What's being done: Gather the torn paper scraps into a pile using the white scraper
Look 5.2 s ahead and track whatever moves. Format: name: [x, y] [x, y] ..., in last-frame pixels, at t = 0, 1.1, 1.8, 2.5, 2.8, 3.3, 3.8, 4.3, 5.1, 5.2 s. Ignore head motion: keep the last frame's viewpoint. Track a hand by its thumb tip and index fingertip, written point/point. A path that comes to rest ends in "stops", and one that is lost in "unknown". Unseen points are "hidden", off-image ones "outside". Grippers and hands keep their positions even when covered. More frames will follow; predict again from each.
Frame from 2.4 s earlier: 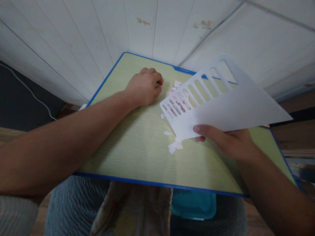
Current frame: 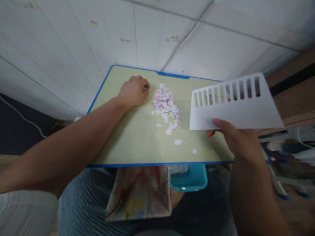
white slotted plastic scraper: hidden [220, 124] [207, 117] [205, 119] [204, 120] [204, 119] [198, 107] [202, 111] [207, 111] [205, 111]
left hand: [146, 91]/[148, 90] [132, 120]/[132, 110] stops

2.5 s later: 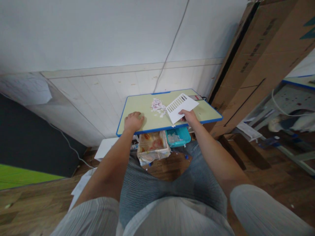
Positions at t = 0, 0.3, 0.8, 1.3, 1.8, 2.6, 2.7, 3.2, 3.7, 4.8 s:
white slotted plastic scraper: [181, 108] [180, 108] [181, 108] [176, 103] [179, 104] [181, 103] [180, 104] [182, 103] [181, 104] [181, 109]

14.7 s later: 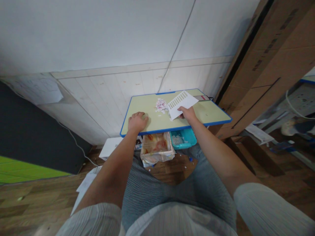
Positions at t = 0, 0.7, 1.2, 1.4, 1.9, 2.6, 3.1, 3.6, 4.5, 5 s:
white slotted plastic scraper: [182, 104] [181, 104] [182, 104] [181, 105] [182, 107] [184, 104] [179, 106] [179, 106] [176, 109] [175, 110]
right hand: [175, 106]/[176, 105] [175, 106]/[176, 105] [175, 106]/[177, 106] [176, 106]/[177, 105] [178, 108]/[179, 108] [176, 109]/[177, 108] [172, 111]/[173, 111] [172, 112]/[173, 113] [170, 116]/[174, 117] [170, 117]/[173, 117]

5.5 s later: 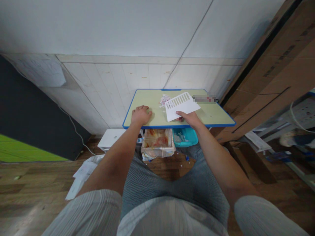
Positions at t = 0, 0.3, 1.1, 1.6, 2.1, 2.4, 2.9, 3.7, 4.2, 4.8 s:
white slotted plastic scraper: [181, 106] [193, 102] [190, 105] [189, 105] [190, 106] [189, 107] [194, 105] [190, 107] [191, 107] [191, 99]
right hand: [175, 111]/[178, 112] [183, 105]/[184, 105] [184, 107]/[185, 106] [182, 107]/[183, 107] [184, 106]/[186, 106] [185, 106]/[186, 106] [189, 103]/[191, 103] [188, 104]/[189, 104] [188, 104]/[189, 105] [182, 105]/[184, 107]

